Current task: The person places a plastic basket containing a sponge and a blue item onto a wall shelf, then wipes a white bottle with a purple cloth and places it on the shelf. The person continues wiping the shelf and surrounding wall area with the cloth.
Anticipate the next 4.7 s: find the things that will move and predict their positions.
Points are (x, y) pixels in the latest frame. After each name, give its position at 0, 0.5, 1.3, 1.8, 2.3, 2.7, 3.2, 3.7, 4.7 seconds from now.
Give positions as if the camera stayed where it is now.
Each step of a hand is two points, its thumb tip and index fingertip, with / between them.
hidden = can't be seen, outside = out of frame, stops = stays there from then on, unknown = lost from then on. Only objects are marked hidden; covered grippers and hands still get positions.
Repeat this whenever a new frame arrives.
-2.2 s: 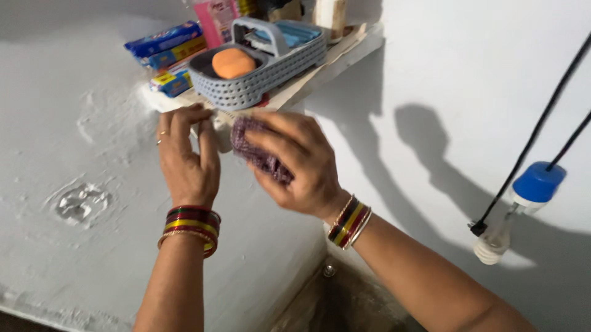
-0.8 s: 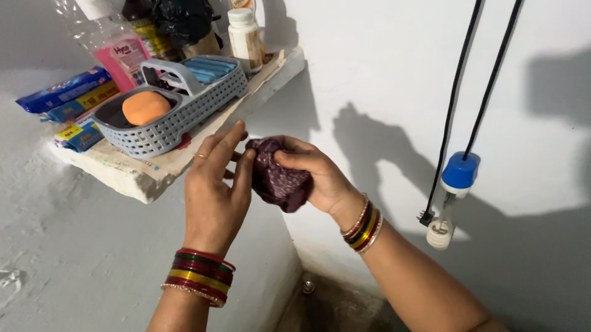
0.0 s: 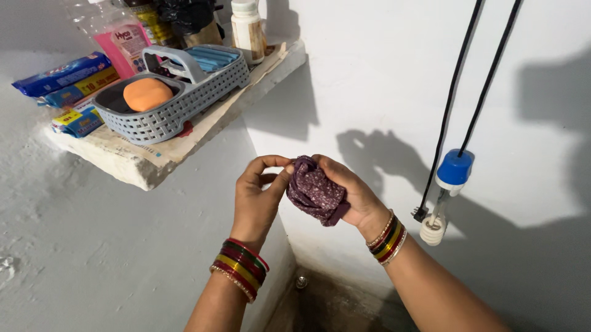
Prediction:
purple patterned cloth: (316, 191) (290, 155) (219, 129) (162, 219) (140, 232) (149, 197) (182, 174) (258, 104) (127, 198)
left hand: (291, 170)/(288, 166) (221, 145)/(218, 133) (159, 163)/(176, 139) (59, 164)/(109, 144) (72, 176)/(111, 164) (75, 165)/(108, 162) (141, 161)/(117, 158) (152, 165)/(129, 166) (68, 183)/(111, 159)
right hand: (326, 159)/(307, 168) (291, 125)/(285, 124) (214, 146)/(220, 103) (168, 227)/(145, 194) (151, 244)/(120, 229) (169, 216)/(137, 195) (190, 190)/(177, 159) (253, 97)/(260, 81) (145, 212)/(118, 184)

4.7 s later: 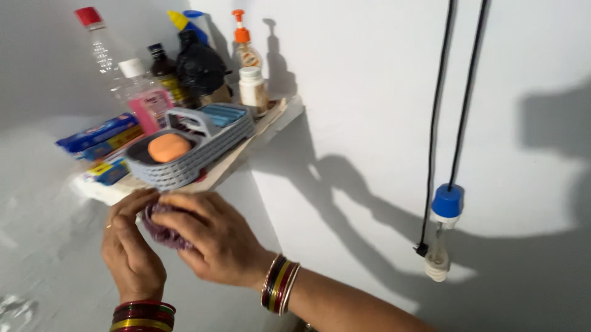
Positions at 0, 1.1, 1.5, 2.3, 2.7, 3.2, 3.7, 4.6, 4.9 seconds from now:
purple patterned cloth: (166, 227) (161, 227) (83, 255) (73, 263) (77, 243) (120, 255) (82, 285) outside outside
left hand: (119, 215)/(149, 194) outside/(16, 253) outside/(15, 246) outside (15, 205)/(55, 197) (64, 197)/(114, 190) outside/(94, 260) outside outside
right hand: (179, 241)/(162, 214) (117, 252)/(101, 244) (93, 253)/(76, 249) (76, 259)/(66, 258) (106, 255)/(75, 243) (143, 273)/(108, 253) (102, 304)/(60, 279) outside outside

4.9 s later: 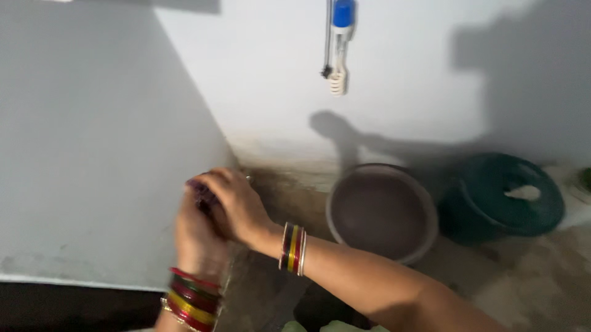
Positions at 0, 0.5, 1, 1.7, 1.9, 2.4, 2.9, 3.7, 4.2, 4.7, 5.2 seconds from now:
purple patterned cloth: (205, 196) (300, 180) (315, 167) (275, 253) (265, 269) (366, 207) (495, 251) hidden hidden hidden hidden
left hand: (184, 188)/(210, 176) (271, 148)/(285, 161) (269, 162)/(312, 155) (179, 253)/(225, 223) (214, 242)/(264, 217) (318, 186)/(335, 186) (412, 182)/(400, 191) (355, 231)/(352, 237) (317, 280)/(316, 281) (336, 274)/(340, 270) (346, 253)/(351, 252)
right hand: (206, 202)/(197, 181) (295, 174)/(287, 168) (333, 166)/(323, 153) (286, 258)/(266, 230) (294, 270)/(273, 245) (380, 231)/(369, 198) (503, 256)/(497, 248) (417, 212)/(418, 201) (359, 237)/(360, 218) (349, 241)/(354, 237) (367, 222)/(367, 229)

